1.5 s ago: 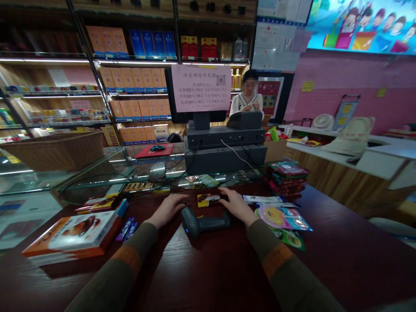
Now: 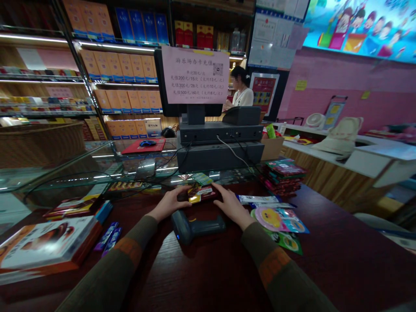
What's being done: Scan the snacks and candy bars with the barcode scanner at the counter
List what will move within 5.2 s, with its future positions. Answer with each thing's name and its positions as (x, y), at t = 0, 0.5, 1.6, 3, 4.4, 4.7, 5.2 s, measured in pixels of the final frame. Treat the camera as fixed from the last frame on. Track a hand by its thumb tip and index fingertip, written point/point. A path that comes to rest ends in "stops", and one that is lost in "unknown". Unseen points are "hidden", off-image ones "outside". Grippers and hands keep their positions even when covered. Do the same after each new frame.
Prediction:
yellow and brown snack packet: (202, 194) (195, 188) (180, 202) (180, 198) (159, 199) stops
dark gray handheld barcode scanner: (196, 227) (196, 227) (196, 227) (196, 227) (192, 227) (189, 226) (186, 223)
left hand: (191, 205)/(192, 188) (184, 203)/(183, 182) (162, 208)/(165, 201) (166, 211)/(166, 187) (146, 211)/(149, 191) stops
right hand: (216, 201)/(210, 182) (212, 196)/(210, 178) (197, 205)/(195, 193) (195, 199)/(194, 200) (202, 236)/(192, 216) (196, 235)/(189, 219) (191, 232)/(189, 220)

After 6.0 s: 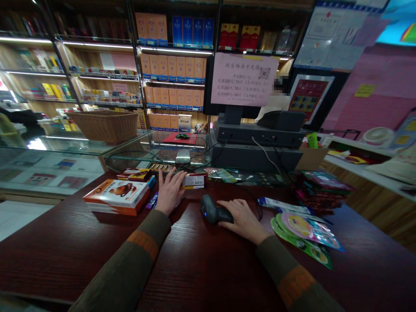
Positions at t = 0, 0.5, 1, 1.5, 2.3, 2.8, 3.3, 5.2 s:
yellow and brown snack packet: (194, 181) (194, 181) (198, 183) (201, 184) (202, 180) (197, 178) (179, 172) (129, 171)
left hand: (182, 188)/(187, 173) (183, 188)/(188, 173) (185, 188)/(191, 174) (187, 188)/(194, 175) (189, 185)/(185, 167) (184, 178)/(183, 173) (165, 169)/(165, 166) unknown
right hand: (220, 223)/(217, 204) (222, 210)/(220, 198) (219, 180)/(217, 185) (215, 176)/(213, 185) (216, 175)/(218, 181) (207, 182)/(215, 175) (189, 182)/(195, 168) (140, 176)/(146, 166)

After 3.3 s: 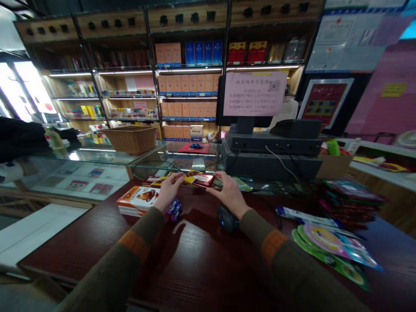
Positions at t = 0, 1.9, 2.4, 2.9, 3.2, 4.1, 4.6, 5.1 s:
yellow and brown snack packet: (198, 179) (154, 179) (154, 179) (159, 179) stops
right hand: (207, 189)/(212, 176) (162, 183)/(166, 175) (162, 185)/(166, 172) (171, 181)/(173, 170) (185, 183)/(185, 173) (249, 198)/(246, 191) (283, 211)/(276, 202) (291, 209)/(280, 205)

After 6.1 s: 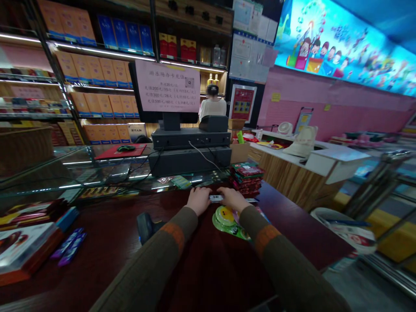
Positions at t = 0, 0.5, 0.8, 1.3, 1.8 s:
white and blue candy bar: (217, 198) (217, 197) (208, 193) (182, 189) (159, 195)
left hand: (210, 200)/(212, 194) (208, 198)/(210, 195) (197, 194)/(200, 191) (161, 194)/(166, 188) (133, 202)/(138, 194)
right hand: (224, 202)/(217, 192) (222, 200)/(216, 191) (216, 198)/(211, 189) (192, 194)/(189, 188) (169, 199)/(165, 194)

